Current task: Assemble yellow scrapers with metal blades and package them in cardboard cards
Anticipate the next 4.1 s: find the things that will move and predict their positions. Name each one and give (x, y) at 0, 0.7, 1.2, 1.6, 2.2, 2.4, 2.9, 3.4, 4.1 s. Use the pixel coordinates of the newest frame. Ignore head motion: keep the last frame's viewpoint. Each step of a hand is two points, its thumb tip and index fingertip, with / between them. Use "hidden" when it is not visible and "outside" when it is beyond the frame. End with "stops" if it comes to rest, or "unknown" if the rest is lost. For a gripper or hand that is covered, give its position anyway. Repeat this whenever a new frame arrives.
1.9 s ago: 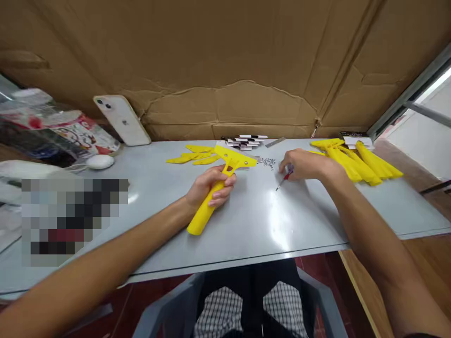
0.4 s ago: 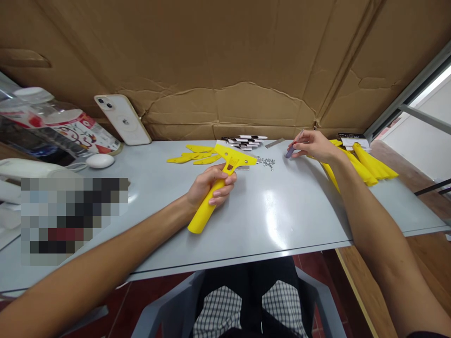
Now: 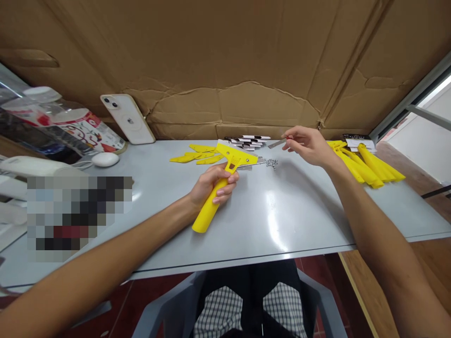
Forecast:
small screwdriver with clear blue and red handle: (286, 142) (267, 157) stops
left hand: (233, 175)/(228, 170) (233, 173)/(226, 169) (238, 177)/(232, 177) (238, 177)/(232, 178) (237, 176)/(231, 175) stops
right hand: (283, 142)/(283, 140) (268, 158)/(264, 162) (269, 160)/(265, 165) (275, 162)/(263, 171) (272, 159)/(267, 160) (266, 158)/(267, 161) (268, 157)/(270, 157) (269, 157)/(270, 155) (270, 163)/(267, 157)

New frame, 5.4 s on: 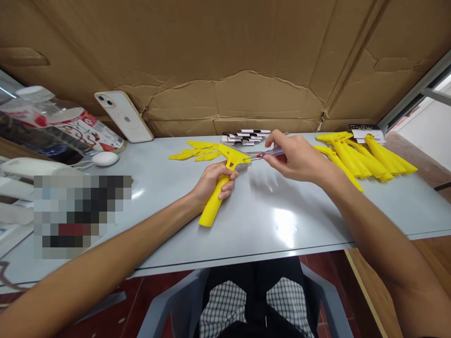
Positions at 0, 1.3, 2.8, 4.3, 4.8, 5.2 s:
yellow plastic scraper: (222, 181) (222, 182) (222, 181) (231, 189) (230, 182) (231, 185)
small screwdriver with clear blue and red handle: (264, 154) (265, 155) (265, 155) (301, 150) (301, 153) (301, 154)
left hand: (235, 173)/(229, 170) (236, 174)/(230, 171) (236, 174)/(230, 172) (244, 170)/(249, 173) (249, 169)/(243, 169) (250, 171)/(244, 173)
right hand: (267, 157)/(267, 152) (267, 153)/(268, 153) (267, 155)/(268, 158) (302, 157)/(299, 153) (303, 159)/(300, 154) (300, 157)/(297, 150)

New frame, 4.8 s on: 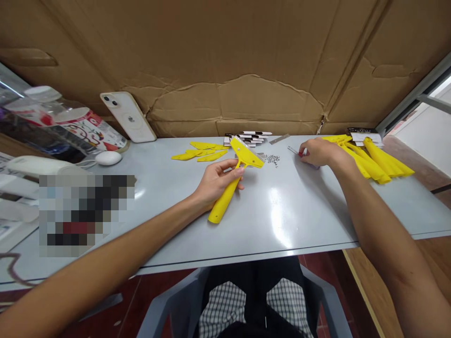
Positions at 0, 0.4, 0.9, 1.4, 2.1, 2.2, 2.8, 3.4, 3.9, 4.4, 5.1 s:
left hand: (252, 170)/(245, 169) (253, 171)/(246, 173) (253, 176)/(247, 178) (252, 176)/(249, 176) (257, 177)/(250, 178) (257, 177)/(250, 179) (255, 176)/(248, 179) (255, 175)/(250, 175) (254, 173)/(249, 172) (242, 180)/(254, 168) (240, 162)/(242, 150)
right hand: (303, 160)/(300, 156) (300, 159)/(298, 152) (283, 167)/(280, 171) (283, 175)/(281, 176) (262, 173)/(262, 176) (260, 172)/(262, 176) (272, 171)/(260, 175) (270, 163)/(258, 160) (266, 168)/(257, 163) (261, 171)/(255, 166) (286, 152)/(281, 153)

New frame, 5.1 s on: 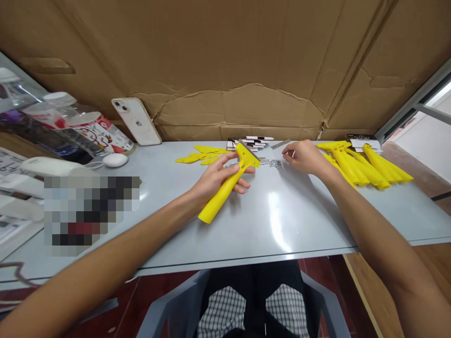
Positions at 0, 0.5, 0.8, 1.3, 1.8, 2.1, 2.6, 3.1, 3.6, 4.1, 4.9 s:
yellow plastic scraper: (229, 184) (235, 189) (237, 189) (237, 195) (238, 198) (237, 198) (235, 190) (237, 190) (237, 193) stops
small screwdriver with clear blue and red handle: (305, 164) (305, 164) (305, 164) (305, 164) (305, 164) (305, 164) (303, 160) (302, 158) (272, 169) stops
left hand: (243, 166)/(244, 155) (247, 172)/(248, 165) (250, 174)/(249, 168) (255, 179)/(252, 174) (259, 184)/(251, 176) (257, 184)/(251, 177) (248, 173)/(245, 169) (251, 175)/(245, 169) (254, 176)/(245, 170) stops
right hand: (287, 157)/(282, 157) (285, 164)/(282, 168) (276, 159)/(272, 163) (262, 170)/(259, 174) (263, 173)/(260, 177) (261, 173)/(261, 174) (288, 155)/(290, 151) (301, 161)/(295, 160) (271, 171)/(262, 174) (275, 167)/(267, 171) (266, 165)/(270, 172)

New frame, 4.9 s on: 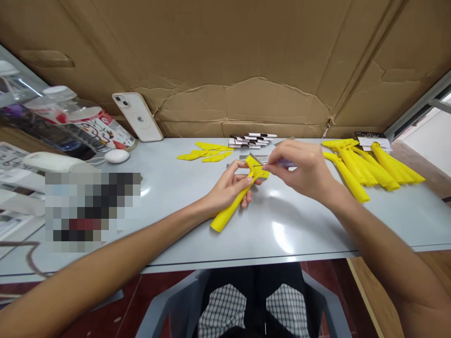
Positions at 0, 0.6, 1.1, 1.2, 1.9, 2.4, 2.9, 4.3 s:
small screwdriver with clear blue and red handle: (275, 165) (271, 156) stops
right hand: (269, 163)/(273, 171) (270, 155)/(272, 156) (273, 160)/(272, 152) (274, 161)/(269, 155) (270, 158)/(273, 152) (274, 161)/(271, 153) (271, 160)/(268, 157) (272, 159)/(273, 158)

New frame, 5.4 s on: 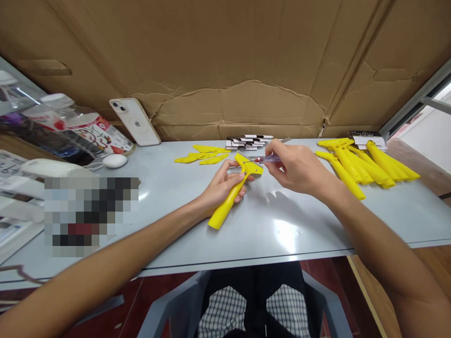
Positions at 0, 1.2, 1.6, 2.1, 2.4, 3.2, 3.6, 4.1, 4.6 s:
yellow plastic scraper: (235, 190) (236, 192) (236, 192) (236, 190) (235, 190) (240, 180) (250, 165) (254, 168) (254, 177)
small screwdriver with clear blue and red handle: (264, 160) (265, 161) (270, 167) (280, 160) (299, 156) (303, 162) stops
left hand: (250, 172)/(240, 168) (254, 175)/(240, 169) (254, 175)/(240, 170) (250, 173)/(244, 167) (245, 174)/(247, 170) (240, 164)/(239, 160) (233, 155)/(228, 149) (226, 142)/(225, 139) (257, 130)/(239, 137)
right hand: (268, 163)/(265, 156) (266, 161)/(272, 160) (268, 163)/(282, 176) (280, 162)/(278, 166) (301, 159)/(299, 161) (248, 179)/(248, 178) (244, 177)/(247, 166) (247, 176)/(249, 169) (249, 184)/(252, 176)

